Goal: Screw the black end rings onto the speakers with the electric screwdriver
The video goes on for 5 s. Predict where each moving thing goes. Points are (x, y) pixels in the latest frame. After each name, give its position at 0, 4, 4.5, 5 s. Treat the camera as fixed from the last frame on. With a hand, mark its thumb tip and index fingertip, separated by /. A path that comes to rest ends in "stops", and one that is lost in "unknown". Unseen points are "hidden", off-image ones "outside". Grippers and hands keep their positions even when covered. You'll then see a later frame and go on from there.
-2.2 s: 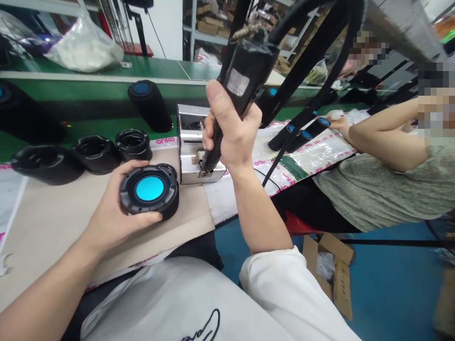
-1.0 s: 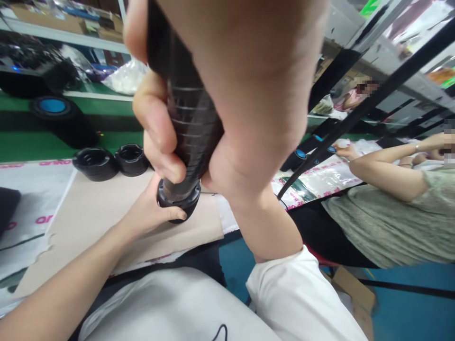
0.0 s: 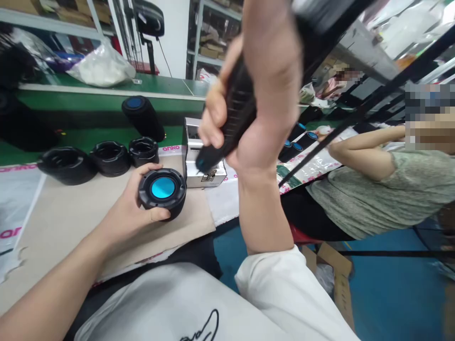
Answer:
black electric screwdriver: hidden (145, 228) (151, 196) (158, 196)

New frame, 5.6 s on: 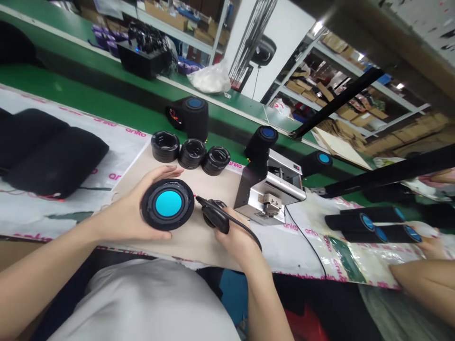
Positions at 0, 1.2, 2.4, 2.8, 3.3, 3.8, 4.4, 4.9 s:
black electric screwdriver: (215, 215) (212, 235) (227, 232) (219, 205) (226, 208) (226, 208) (215, 204) (210, 188)
black speaker with blue end: (168, 204) (161, 176) (193, 201) (189, 202) (193, 202) (192, 202) (188, 201) (189, 200)
black plastic end ring: (215, 208) (202, 224) (193, 201) (189, 202) (192, 202) (192, 202) (188, 202) (188, 200)
left hand: (175, 231)/(175, 167) (175, 196)/(160, 149) (200, 229)/(188, 155) (201, 226)/(188, 155) (203, 234)/(192, 159) (204, 230)/(198, 160) (198, 228)/(194, 171) (198, 239)/(188, 170)
right hand: (222, 226)/(218, 219) (216, 245)/(212, 231) (211, 226)/(211, 206) (190, 231)/(203, 188) (186, 229)/(211, 193) (190, 228)/(208, 187) (185, 224)/(206, 183) (186, 223)/(197, 183)

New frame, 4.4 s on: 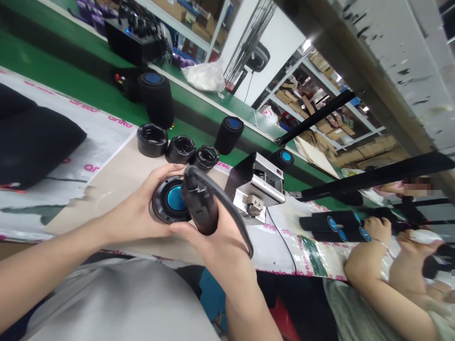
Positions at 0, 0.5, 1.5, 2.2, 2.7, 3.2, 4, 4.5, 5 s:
black electric screwdriver: (201, 202) (197, 186) (378, 217) (378, 206) (365, 201) (347, 194) (246, 225) (273, 209) (346, 165)
black speaker with blue end: (174, 198) (175, 196) hidden (209, 198) (212, 199) (212, 199) (212, 202) stops
black plastic end ring: (173, 199) (174, 198) hidden (209, 196) (212, 198) (211, 198) (212, 201) stops
left hand: (182, 225)/(182, 168) (181, 237)/(176, 166) unknown
right hand: (169, 221)/(193, 180) (170, 220)/(185, 180) (412, 225)/(339, 192) (377, 188)/(328, 188) unknown

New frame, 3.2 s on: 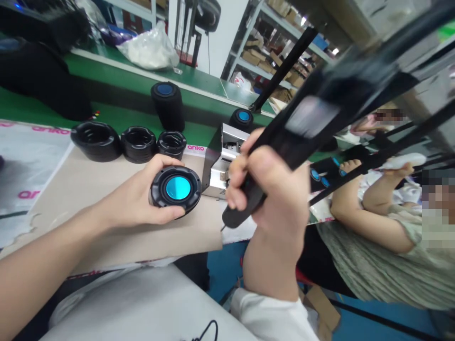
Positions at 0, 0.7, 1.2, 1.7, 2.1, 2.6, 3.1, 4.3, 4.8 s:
black electric screwdriver: (288, 137) (220, 204) (228, 180) (259, 90) (263, 96) (299, 146) (344, 128) hidden hidden
black speaker with blue end: (177, 189) (178, 191) (177, 192) (178, 193) (175, 193) (171, 192) (172, 191) (175, 196) (175, 210)
right hand: (237, 145)/(243, 158) (191, 211)/(205, 183) unknown

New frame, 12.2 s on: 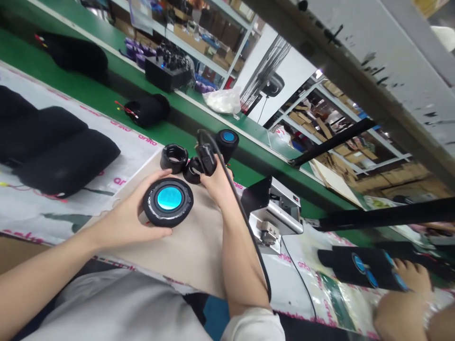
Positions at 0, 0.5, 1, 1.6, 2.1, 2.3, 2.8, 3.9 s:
black electric screwdriver: (207, 157) (259, 221) (234, 243) (234, 249) (220, 274) (217, 273) (205, 180) (236, 228)
black speaker with blue end: (168, 200) (182, 208) (192, 209) (203, 210) (203, 210) (204, 211) (201, 216) (202, 215)
black plastic end ring: hidden (220, 198) (198, 228) (200, 258) (200, 252) (201, 253) (209, 216) (205, 214)
left hand: (172, 228)/(170, 171) (192, 233)/(175, 182) unknown
right hand: (206, 176)/(207, 161) (224, 214)/(240, 203) (207, 254)/(219, 220) (208, 249)/(226, 232) (204, 262)/(215, 248) (211, 261)/(216, 249) (223, 200)/(212, 180) (202, 237)/(224, 209)

